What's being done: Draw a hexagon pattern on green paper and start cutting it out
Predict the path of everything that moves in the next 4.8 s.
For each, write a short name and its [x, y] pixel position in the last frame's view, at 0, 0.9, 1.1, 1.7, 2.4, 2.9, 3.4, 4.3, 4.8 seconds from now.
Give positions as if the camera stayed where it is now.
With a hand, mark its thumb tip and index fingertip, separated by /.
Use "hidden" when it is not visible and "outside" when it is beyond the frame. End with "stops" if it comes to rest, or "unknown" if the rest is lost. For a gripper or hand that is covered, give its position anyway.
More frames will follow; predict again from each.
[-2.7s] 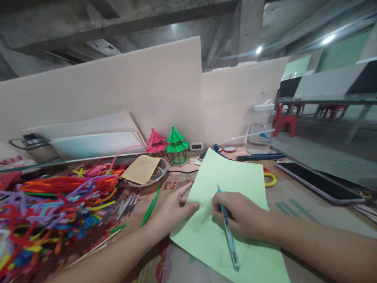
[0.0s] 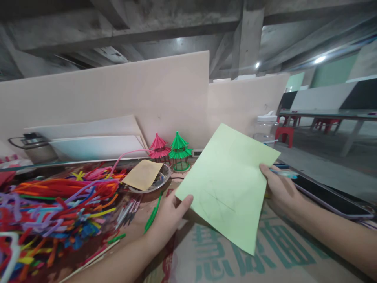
light green paper sheet: [227, 182] [224, 199] [233, 209] [259, 251] [253, 239] [256, 254] [256, 257] stops
blue and clear pen: [283, 173] [288, 159] [285, 165] [280, 178] [278, 169] [285, 223] [269, 208] [267, 208] [271, 201]
right hand: [257, 165]/[254, 163] [260, 156]/[264, 156] unknown

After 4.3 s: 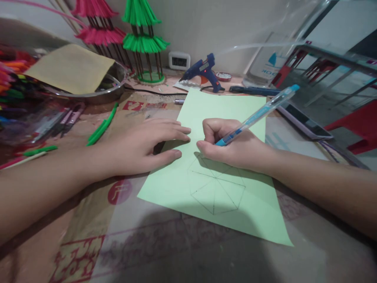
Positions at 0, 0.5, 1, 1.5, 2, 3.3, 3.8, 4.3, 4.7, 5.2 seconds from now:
light green paper sheet: [218, 167] [218, 167] [218, 167] [218, 167] [218, 167] [211, 121] [234, 137] [239, 145] [232, 151] [232, 151]
blue and clear pen: [253, 119] [266, 108] [259, 110] [259, 108] [259, 108] [277, 103] [269, 102] [258, 100] [247, 97] [221, 108]
left hand: [181, 155]/[191, 144] [181, 155]/[192, 142] [180, 154]/[190, 140] [180, 154]/[189, 140] [179, 154]/[189, 141] [173, 132]/[176, 128] [176, 137]/[173, 117] [178, 153]/[184, 132] [173, 138]/[176, 133] [176, 142]/[177, 132]
right hand: [198, 145]/[216, 146] [205, 135]/[226, 139] [213, 137]/[233, 141] [211, 138]/[231, 142] [208, 134]/[230, 139] [268, 96]/[272, 88] unknown

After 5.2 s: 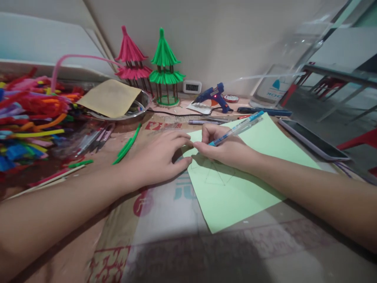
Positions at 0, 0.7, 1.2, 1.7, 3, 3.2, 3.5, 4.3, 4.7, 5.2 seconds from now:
blue and clear pen: [234, 130] [232, 131] [236, 139] [235, 137] [248, 141] [247, 141] [247, 141] [287, 142] [276, 147] [273, 147]
right hand: [192, 144]/[208, 144] [194, 145]/[207, 145] [194, 156]/[208, 157] [194, 156]/[208, 157] [204, 165]/[220, 165] [204, 165]/[220, 166] [203, 165]/[221, 165] [214, 171]/[231, 171] [220, 167]/[238, 169] [220, 167]/[237, 169]

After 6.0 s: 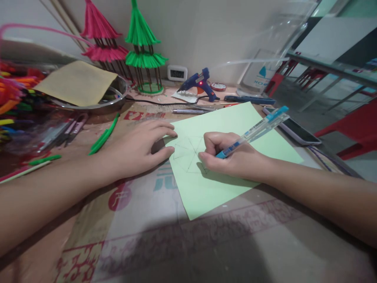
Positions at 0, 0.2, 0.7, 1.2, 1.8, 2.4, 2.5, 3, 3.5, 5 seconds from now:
blue and clear pen: [249, 134] [249, 135] [269, 118] [256, 127] [255, 126] [260, 122] [267, 112] [250, 117] [249, 118] [238, 117]
right hand: [201, 158]/[217, 158] [201, 158]/[217, 158] [206, 145]/[224, 144] [210, 148]/[225, 149] [211, 148]/[225, 149] [212, 140]/[227, 142] [213, 134]/[227, 137] [210, 135]/[223, 136] [210, 136]/[223, 137] [205, 131]/[211, 134]

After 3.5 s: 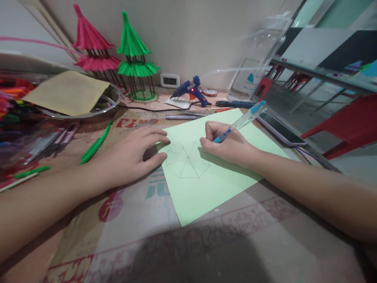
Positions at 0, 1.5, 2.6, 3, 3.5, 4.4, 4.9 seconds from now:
blue and clear pen: [237, 124] [227, 123] [226, 123] [230, 121] [214, 116] [209, 120] [211, 138]
left hand: [168, 155]/[168, 144] [168, 154]/[169, 146] [168, 155]/[168, 146] [168, 155]/[169, 146] [167, 155]/[169, 147] [167, 155]/[169, 147] [167, 158]/[174, 134]
right hand: [202, 142]/[214, 142] [197, 137]/[203, 140] [197, 139]/[202, 141] [198, 134]/[202, 138] [185, 135]/[189, 135] [182, 136]/[189, 139] [179, 133]/[178, 133]

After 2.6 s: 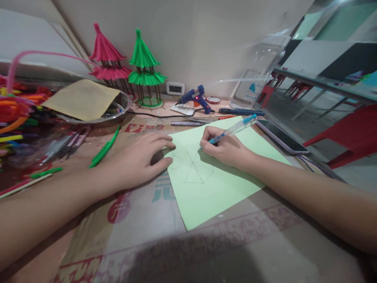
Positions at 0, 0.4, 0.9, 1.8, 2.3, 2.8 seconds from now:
blue and clear pen: [230, 130] [234, 128] [219, 123] [214, 127] [216, 144] [182, 167]
left hand: [173, 160]/[174, 150] [174, 159]/[174, 150] [173, 159]/[174, 151] [173, 159]/[175, 151] [174, 162]/[181, 140] [183, 195]/[189, 169]
right hand: [202, 144]/[206, 146] [203, 140]/[207, 144] [190, 140]/[195, 141] [187, 142]/[195, 145] [184, 139]/[184, 138] [186, 144]/[174, 139]

